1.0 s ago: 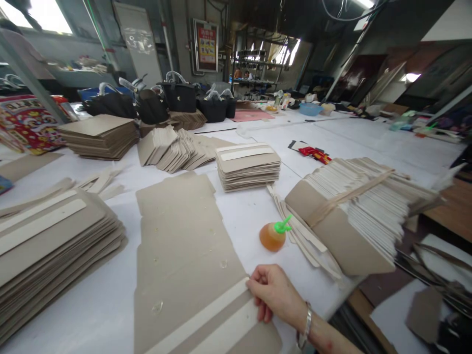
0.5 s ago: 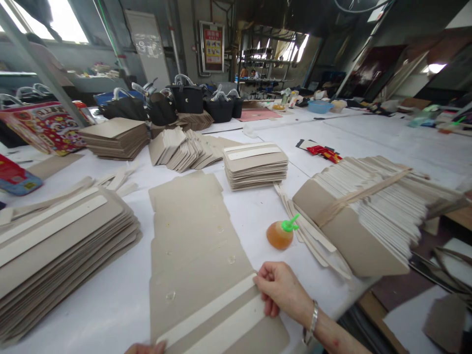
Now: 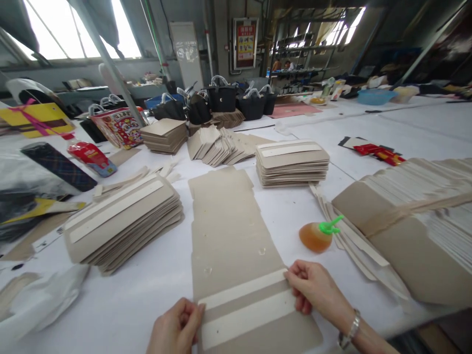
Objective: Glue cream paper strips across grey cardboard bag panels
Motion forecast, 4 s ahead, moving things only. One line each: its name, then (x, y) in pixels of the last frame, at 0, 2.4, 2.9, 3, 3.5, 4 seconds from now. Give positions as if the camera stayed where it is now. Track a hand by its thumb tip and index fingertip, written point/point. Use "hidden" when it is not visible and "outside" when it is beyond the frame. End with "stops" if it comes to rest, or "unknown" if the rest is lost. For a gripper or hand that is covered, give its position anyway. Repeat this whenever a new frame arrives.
curved stack of cream paper strips: hidden (129, 323) (124, 320) (123, 320) (113, 325) (111, 325)
left hand: (202, 301)/(198, 324) outside/(118, 309) unknown
right hand: (283, 272)/(292, 283) (287, 291)/(271, 280) unknown

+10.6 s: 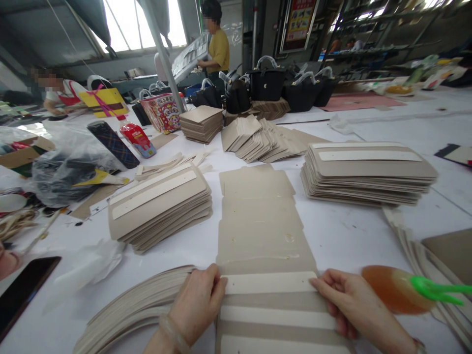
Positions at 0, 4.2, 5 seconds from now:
left hand: (222, 277)/(219, 291) (222, 263)/(214, 279) (223, 258)/(217, 275)
right hand: (309, 278)/(329, 301) (309, 257)/(317, 273) (307, 255)/(316, 272)

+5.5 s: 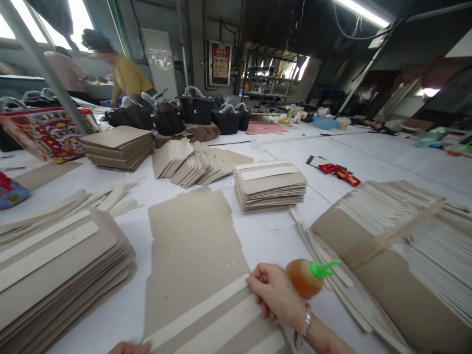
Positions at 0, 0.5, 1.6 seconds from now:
right hand: (248, 279)/(253, 288) (245, 280)/(255, 291) (253, 283)/(237, 271)

